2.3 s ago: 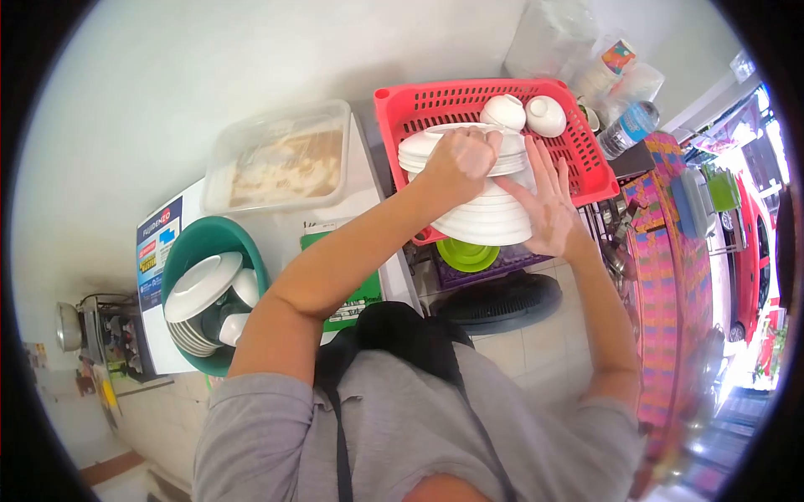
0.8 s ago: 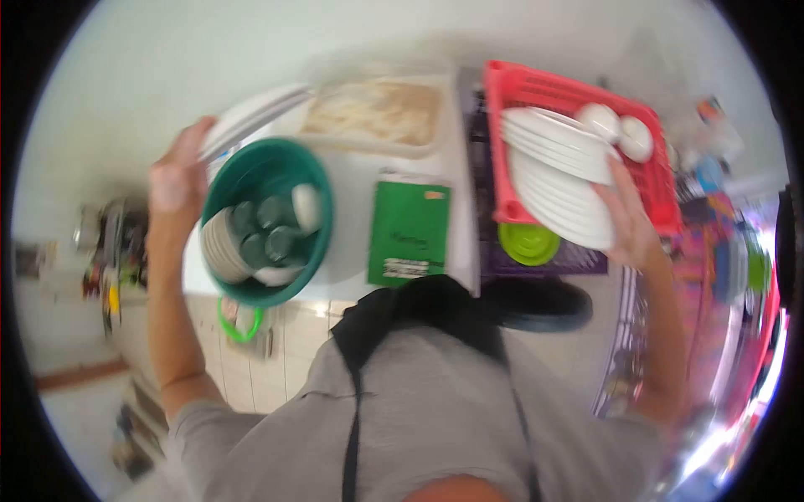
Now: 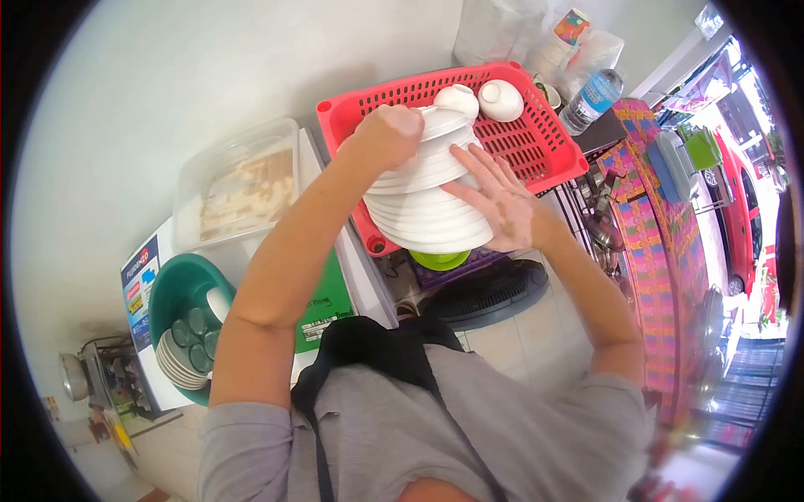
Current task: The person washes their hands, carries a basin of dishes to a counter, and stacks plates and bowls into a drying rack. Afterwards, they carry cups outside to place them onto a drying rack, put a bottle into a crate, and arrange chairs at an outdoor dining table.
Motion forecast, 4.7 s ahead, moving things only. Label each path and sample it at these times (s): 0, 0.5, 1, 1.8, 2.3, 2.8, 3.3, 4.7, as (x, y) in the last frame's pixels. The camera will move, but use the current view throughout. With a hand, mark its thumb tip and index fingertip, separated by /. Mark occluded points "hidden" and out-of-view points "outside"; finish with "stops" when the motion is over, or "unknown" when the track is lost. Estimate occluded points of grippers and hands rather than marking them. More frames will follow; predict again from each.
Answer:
few white plates: (421, 129) (383, 133) (393, 133) stops
small white bowl: (500, 100) (500, 100) (493, 100) (505, 147) (504, 154) (513, 168) stops
left hand: (405, 143)/(407, 122) (423, 175)/(411, 123) (435, 164)/(410, 122) (397, 193)/(399, 131) (287, 283)/(267, 227) (207, 342)/(184, 317) (165, 394)/(158, 393) (213, 333)/(210, 329)
right hand: (483, 233)/(449, 185) (487, 206)/(478, 162) (497, 124)/(483, 80) (504, 164)/(498, 125) (507, 164)/(490, 118) (474, 122)/(447, 91) (442, 84)/(430, 56) (202, 316)/(202, 294)

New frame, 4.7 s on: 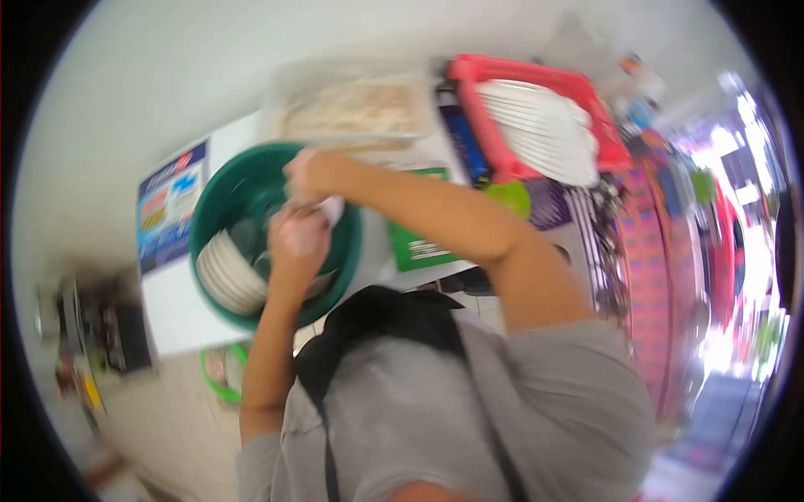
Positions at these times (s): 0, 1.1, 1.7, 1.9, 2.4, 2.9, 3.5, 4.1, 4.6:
small white bowl: (327, 207) (580, 108) (589, 141) stops
small white bowl: (317, 216) (540, 80) (585, 96) (583, 104) (569, 111) stops
small white cup: (577, 117) (577, 117) (577, 117) (582, 101) (555, 116) hidden hidden hidden hidden
shallow white dish: (319, 284) (319, 284) (319, 284) (319, 284) (319, 284) (319, 284) (319, 284) (369, 174) (615, 131)
left hand: (323, 226)/(323, 218) (584, 79)/(579, 85) (609, 84)/(608, 90) (624, 89)/(622, 94) (565, 81)/(554, 57) (261, 206)/(217, 183) (213, 293)/(198, 291) (213, 281)/(193, 279) (216, 277)/(197, 277)
right hand: (304, 207)/(305, 185) (612, 94)/(584, 85) (617, 119)/(616, 101) (621, 111)/(622, 86) (578, 127)/(569, 105) (592, 147)/(581, 125) (371, 241)/(355, 232) (427, 153)/(409, 134) (630, 137)/(631, 133)

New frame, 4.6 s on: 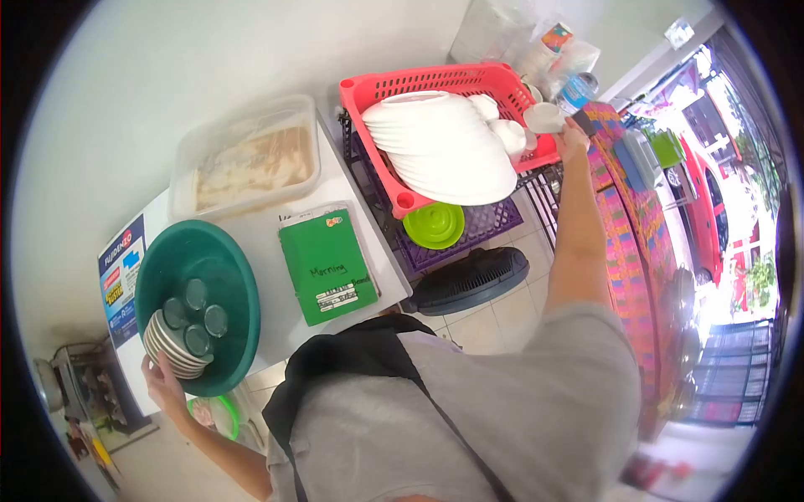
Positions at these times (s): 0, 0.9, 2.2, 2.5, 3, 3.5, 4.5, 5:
green plastic basin: (197, 306) (197, 306) (197, 306) (197, 306) (197, 306) (197, 306) (196, 315) (174, 370)
shallow white dish: (544, 118) hidden (530, 129) (530, 129) hidden hidden hidden hidden
stack of cream saucers: (173, 346) (165, 349) (217, 142) (478, 55) (494, 89) (477, 90) hidden hidden
clear drinking glass: (176, 312) (176, 312) (176, 312) (176, 312) (176, 312) (176, 312) (176, 304) (160, 366)
clear drinking glass: (195, 294) (195, 294) (195, 294) (195, 294) (195, 294) (195, 294) (198, 291) (164, 347)
clear drinking glass: (215, 320) (215, 320) (215, 320) (215, 320) (215, 320) (215, 320) (215, 320) (188, 374)
clear drinking glass: (197, 339) (197, 339) (197, 339) (197, 339) (197, 339) (197, 339) (196, 339) (189, 396)
left hand: (158, 354)/(147, 354) (204, 355)/(146, 368) (174, 188)/(187, 114) (446, 57)/(478, 28) (485, 83)/(492, 72) (479, 114)/(490, 94) (198, 381)/(202, 371) (211, 449)/(206, 436)
right hand: (561, 121)/(563, 116) (192, 263)/(167, 254) (252, 114)/(212, 86) (500, 65)/(489, 30) (505, 93)/(504, 71) (499, 103)/(492, 75) (226, 268)/(233, 248) (168, 327)/(165, 307)

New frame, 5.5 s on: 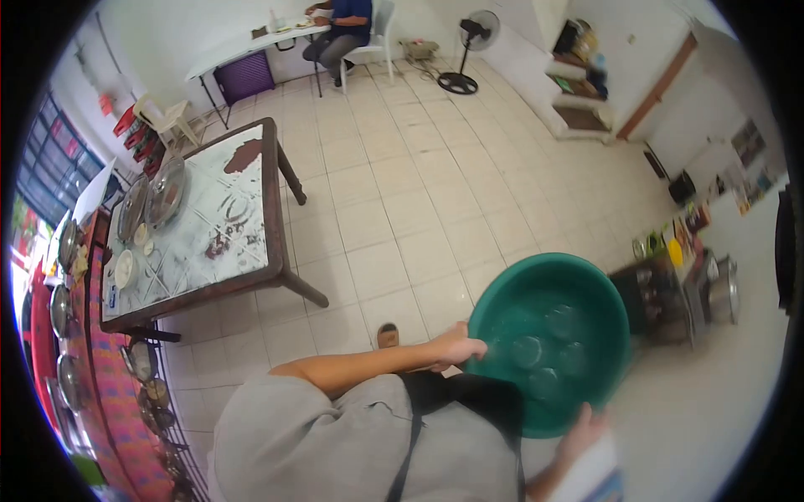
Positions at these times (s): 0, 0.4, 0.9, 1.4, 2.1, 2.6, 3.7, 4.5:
green plastic basin: (548, 344) (423, 142) (316, 65) (259, 52) (188, 72) (130, 107) (59, 206) (52, 275)
clear drinking glass: (562, 320) (423, 136) (309, 67) (253, 55) (182, 77) (126, 111) (57, 211) (52, 281)
clear drinking glass: (572, 359) (447, 139) (328, 56) (266, 45) (191, 69) (134, 103) (61, 204) (52, 276)
clear drinking glass: (543, 383) (436, 166) (333, 71) (273, 53) (199, 69) (139, 104) (65, 202) (56, 273)
clear drinking glass: (526, 351) (408, 161) (313, 82) (259, 64) (192, 79) (133, 113) (62, 209) (55, 276)
left hand: (484, 353)/(487, 344) (378, 171)/(383, 168) (305, 89)/(304, 91) (255, 66)/(254, 69) (194, 78)/(192, 81) (134, 115)/(134, 118) (63, 209)/(63, 214) (60, 277)/(60, 279)
right hand: (587, 406)/(600, 395) (491, 163)/(496, 155) (359, 51)/(359, 48) (289, 37)/(289, 36) (203, 58)/(201, 59) (143, 91)/(141, 92) (64, 192)/(63, 193) (51, 269)/(48, 271)

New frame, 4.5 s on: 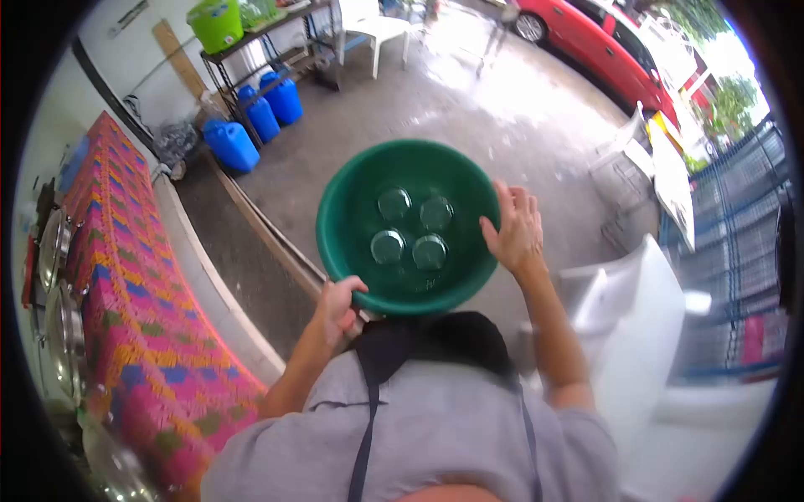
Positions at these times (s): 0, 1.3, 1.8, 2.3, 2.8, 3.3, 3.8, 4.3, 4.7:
green plastic basin: (410, 226) (301, 31) (275, 32) (271, 33) (268, 27) stops
clear drinking glass: (393, 203) (291, 30) (266, 34) (264, 35) (262, 29) (261, 30) (261, 31) (264, 26) outside
clear drinking glass: (436, 212) outside outside (260, 2) stops
clear drinking glass: (430, 252) (312, 31) (285, 30) (280, 30) (278, 24) stops
clear drinking glass: (387, 247) (299, 37) (279, 34) (279, 32) (276, 27) stops
white mug with green handle: hidden (249, 13) (249, 13) (249, 13) (246, 13) outside (264, 28) stops
left hand: (362, 281)/(365, 271) (302, 40)/(297, 44) (289, 33)/(286, 37) (293, 28)/(290, 31) (289, 24)/(284, 28) (289, 25)/(286, 28) (288, 26)/(282, 32) (287, 22)/(283, 26) (286, 21)/(283, 24)
right hand: (486, 220)/(493, 187) outside outside outside (250, 5)/(242, 7) outside (270, 18)/(260, 18) (269, 25)/(265, 27) outside

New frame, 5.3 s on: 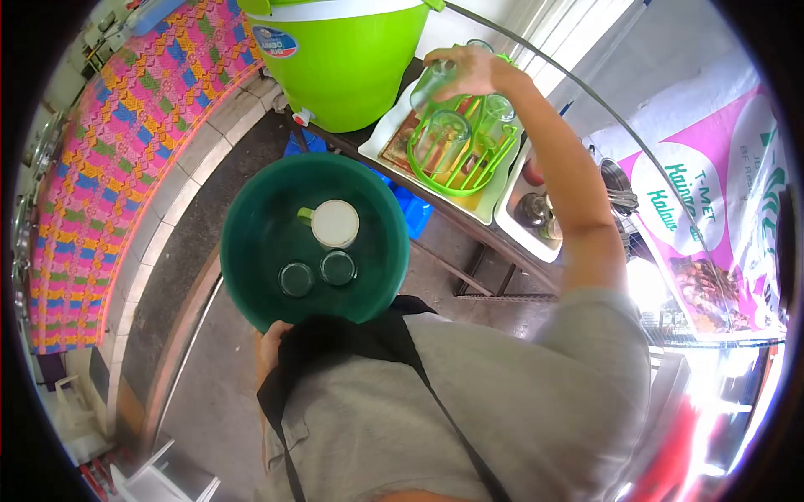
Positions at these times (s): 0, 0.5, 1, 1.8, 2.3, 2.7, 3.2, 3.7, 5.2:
clear drinking glass: (435, 84) (426, 105) (426, 105) (426, 105) (422, 93) (448, 72) (452, 96) stops
clear drinking glass: (337, 267) (335, 265) (332, 264) (337, 263) (337, 267) (332, 268) (333, 266) (359, 252) (429, 136)
clear drinking glass: (297, 279) (294, 276) (291, 275) (291, 274) (293, 279) (289, 281) (288, 281) (286, 281) (462, 69)
white mug with green handle: (334, 223) (330, 219) (329, 220) (334, 217) (333, 222) (327, 223) (326, 224) (324, 223) (318, 227)
tall clear glass: (442, 139) (438, 133) (483, 99) (475, 151) stops
right hand: (440, 98)/(429, 62) (426, 146)/(446, 94) (477, 106)/(498, 63) (376, 185)/(363, 162) (419, 104)/(426, 71) (451, 75)/(456, 42) (350, 218)/(325, 178) (372, 272)/(337, 234) (456, 93)/(464, 38)

